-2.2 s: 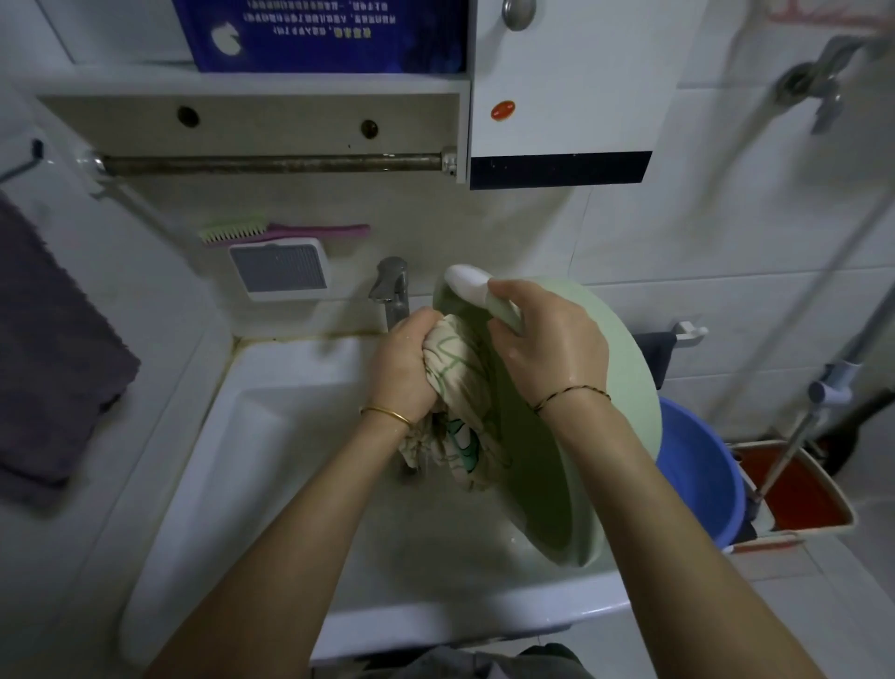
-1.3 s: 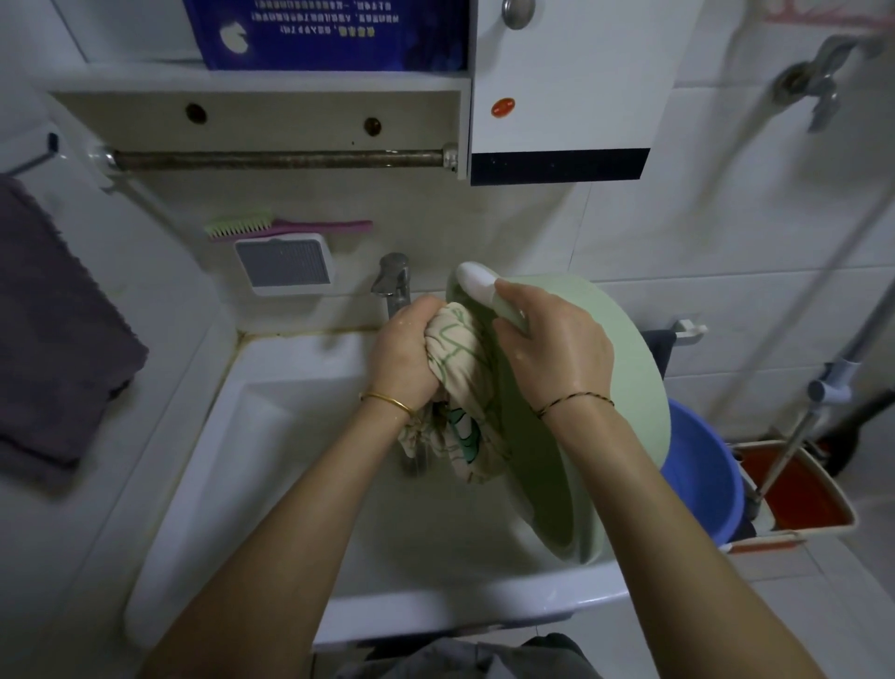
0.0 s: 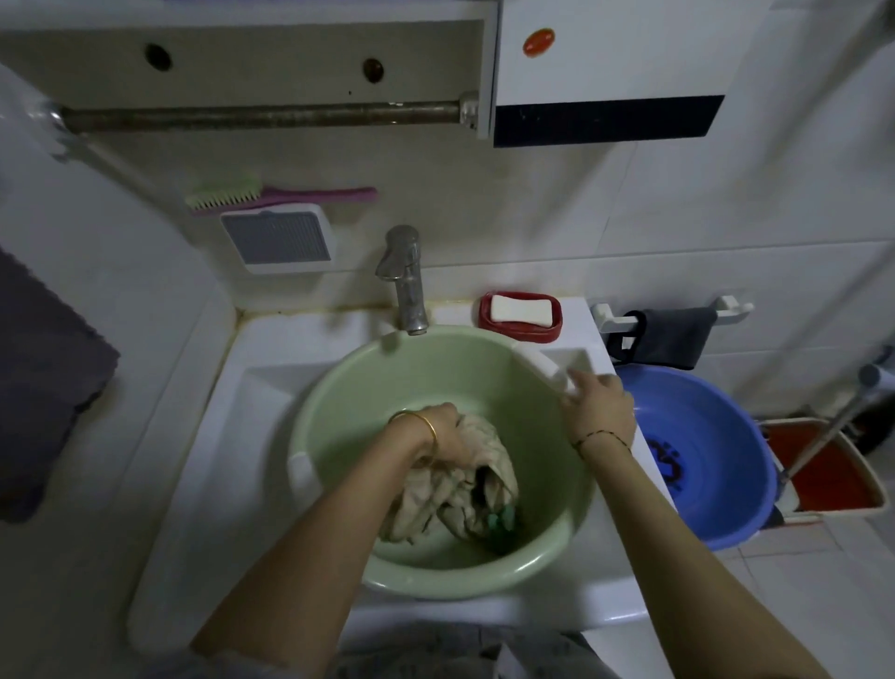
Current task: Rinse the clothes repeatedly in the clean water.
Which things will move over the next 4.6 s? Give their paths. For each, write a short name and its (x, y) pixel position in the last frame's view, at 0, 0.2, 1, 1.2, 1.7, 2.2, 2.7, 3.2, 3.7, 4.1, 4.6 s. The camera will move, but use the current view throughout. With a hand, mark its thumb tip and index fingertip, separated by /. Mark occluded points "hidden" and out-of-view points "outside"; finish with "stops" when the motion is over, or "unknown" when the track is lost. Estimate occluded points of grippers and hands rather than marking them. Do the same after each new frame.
cream garment with green print: (456, 483) (460, 477) (460, 477) (463, 473) (452, 511) stops
left hand: (466, 462)/(451, 428) (407, 343)/(409, 352) (376, 249)/(398, 263) (414, 349)/(418, 363) (436, 491)/(411, 468) (434, 492)/(412, 488) (434, 492)/(414, 482) stops
right hand: (571, 392)/(575, 371) (531, 368)/(527, 340) (478, 393)/(472, 379) (483, 423)/(474, 406) (454, 477)/(467, 476) (455, 467)/(460, 468) stops

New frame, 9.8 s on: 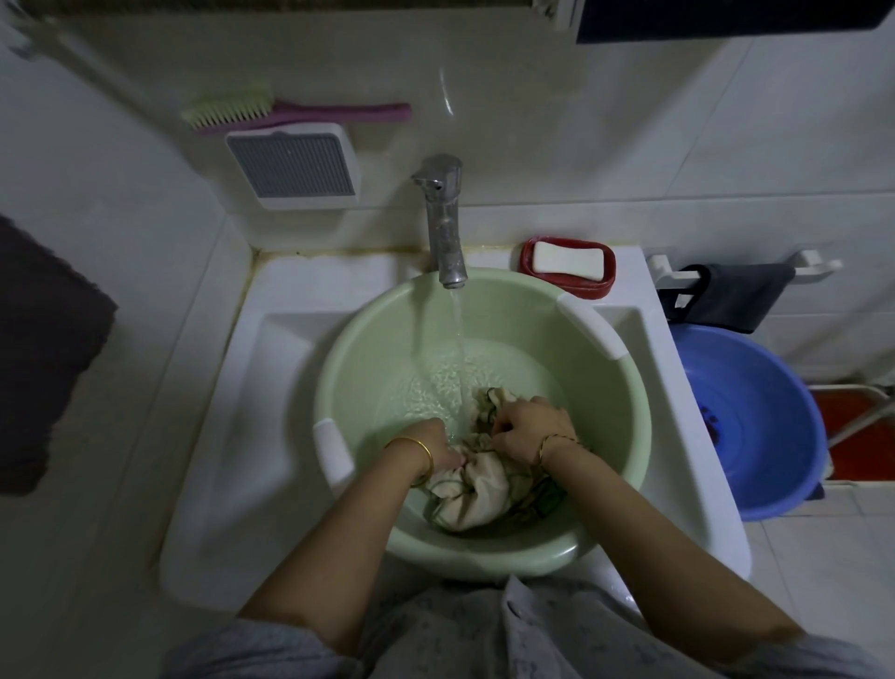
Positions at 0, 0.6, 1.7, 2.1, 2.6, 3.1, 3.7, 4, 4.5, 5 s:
cream garment with green print: (485, 470) (486, 470) (489, 469) (489, 469) (490, 470) (487, 466) (488, 459) (489, 461) (482, 459) (463, 450)
left hand: (462, 457)/(440, 439) (462, 455)/(441, 438) (472, 441)/(469, 419) (472, 444)/(468, 423) (472, 444)/(469, 423) (473, 433)/(465, 416) (490, 460)/(472, 411) (490, 463)/(472, 413) (479, 488)/(460, 435) (415, 417)/(396, 402)
right hand: (493, 432)/(491, 429) (495, 432)/(490, 429) (492, 430)/(494, 428) (495, 432)/(494, 429) (496, 433)/(494, 429) (492, 431)/(489, 409) (496, 441)/(495, 408) (495, 444)/(495, 409) (502, 439)/(506, 409) (511, 459)/(504, 427)

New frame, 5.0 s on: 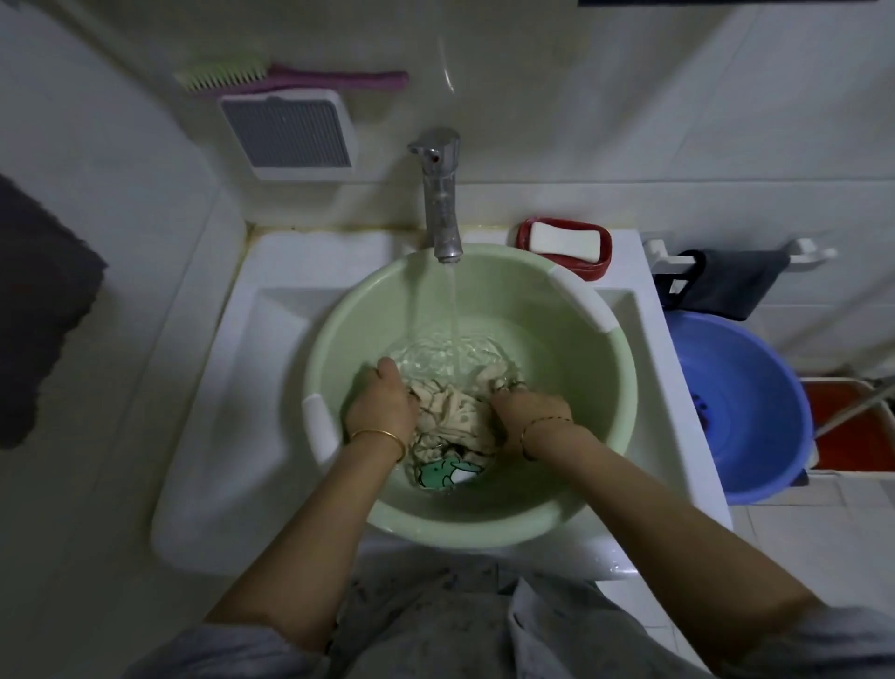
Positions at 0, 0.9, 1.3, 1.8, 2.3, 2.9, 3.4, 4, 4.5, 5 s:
cream garment with green print: (454, 427) (468, 395) (445, 363) (469, 384) (483, 367) (442, 373) (478, 355) (460, 368) (463, 363) (445, 355)
left hand: (408, 393)/(389, 378) (415, 341)/(397, 343) (430, 277)/(421, 292) (475, 378)/(457, 350) (473, 391)/(458, 392) (453, 276)/(452, 278) (497, 374)/(490, 318) (447, 294)/(431, 302) (500, 328)/(473, 307) (450, 258)/(424, 237)
right hand: (503, 436)/(496, 406) (529, 332)/(537, 333) (444, 381)/(463, 350) (502, 307)/(489, 320) (514, 294)/(494, 296) (439, 332)/(460, 308) (518, 259)/(488, 278) (488, 263)/(501, 302) (507, 259)/(485, 261) (490, 274)/(508, 289)

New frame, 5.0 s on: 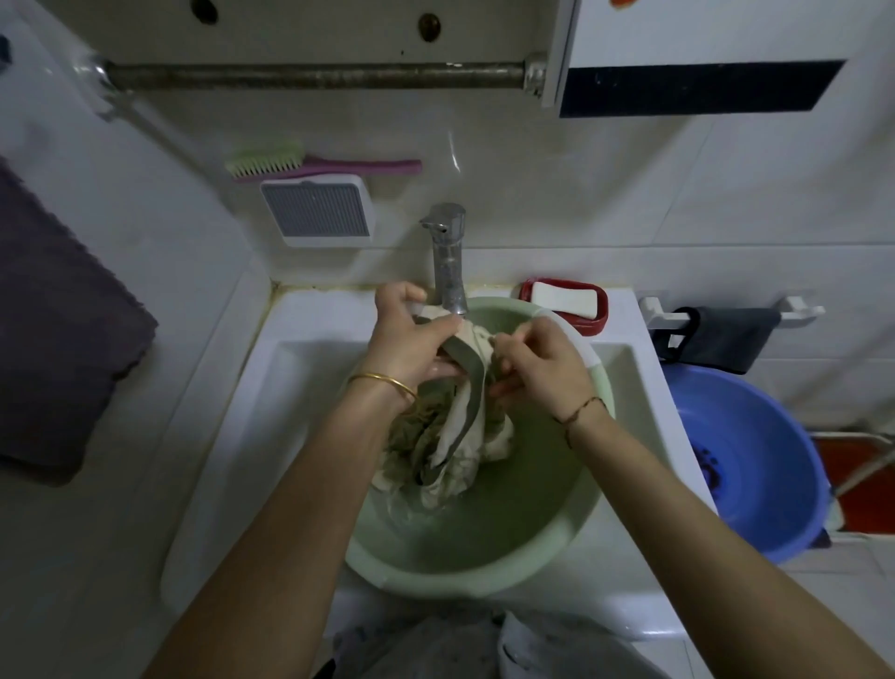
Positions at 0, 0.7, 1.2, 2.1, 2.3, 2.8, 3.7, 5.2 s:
cream garment with green print: (450, 406) (477, 396) (445, 384) (456, 343) (458, 323) (465, 451) (469, 477) (474, 472)
chrome faucet lever: (443, 220) (443, 220) (443, 220) (443, 220) (443, 220) (443, 220) (446, 222) (439, 239)
left hand: (456, 317)/(433, 299) (442, 333)/(427, 312) (417, 275)/(419, 260) (404, 253)/(394, 234) (392, 196)/(375, 171) (421, 383)/(411, 378) (431, 290)/(444, 236) (457, 390)/(462, 409)
right hand: (492, 331)/(508, 345) (508, 309)/(500, 308) (501, 352)/(498, 357) (486, 286)/(477, 284) (481, 242)/(469, 244) (494, 397)/(498, 372) (503, 436)/(506, 417) (478, 362)/(482, 389)

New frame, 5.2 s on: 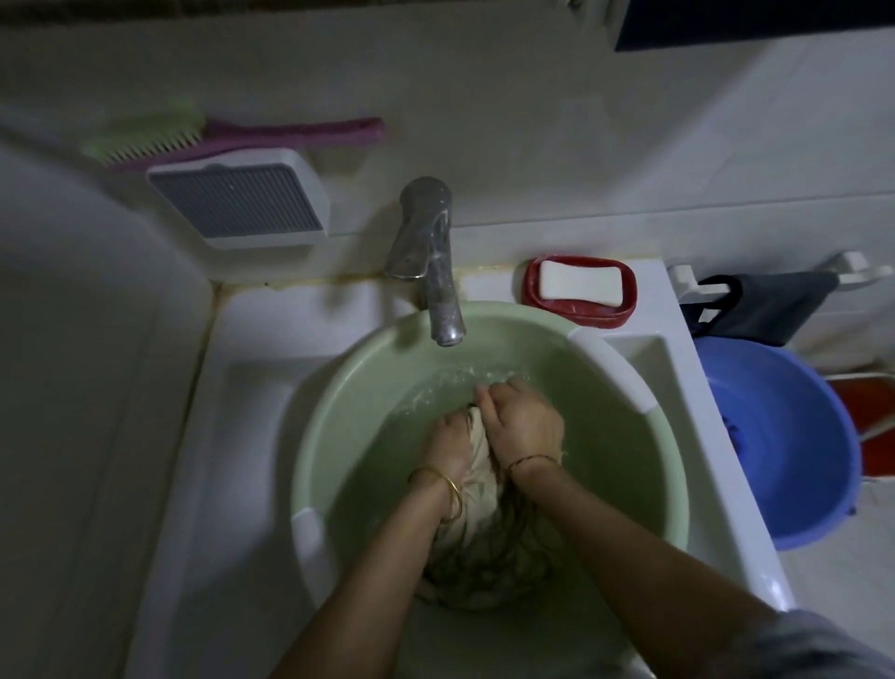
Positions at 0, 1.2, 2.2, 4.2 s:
cream garment with green print: (484, 511) (475, 522) (476, 504) (465, 449)
left hand: (456, 408)/(463, 424) (457, 422)/(493, 434) (430, 404)/(426, 417) (389, 435)/(409, 439)
right hand: (479, 380)/(486, 405) (457, 396)/(462, 426) (493, 414)/(501, 414) (468, 330)/(452, 347)

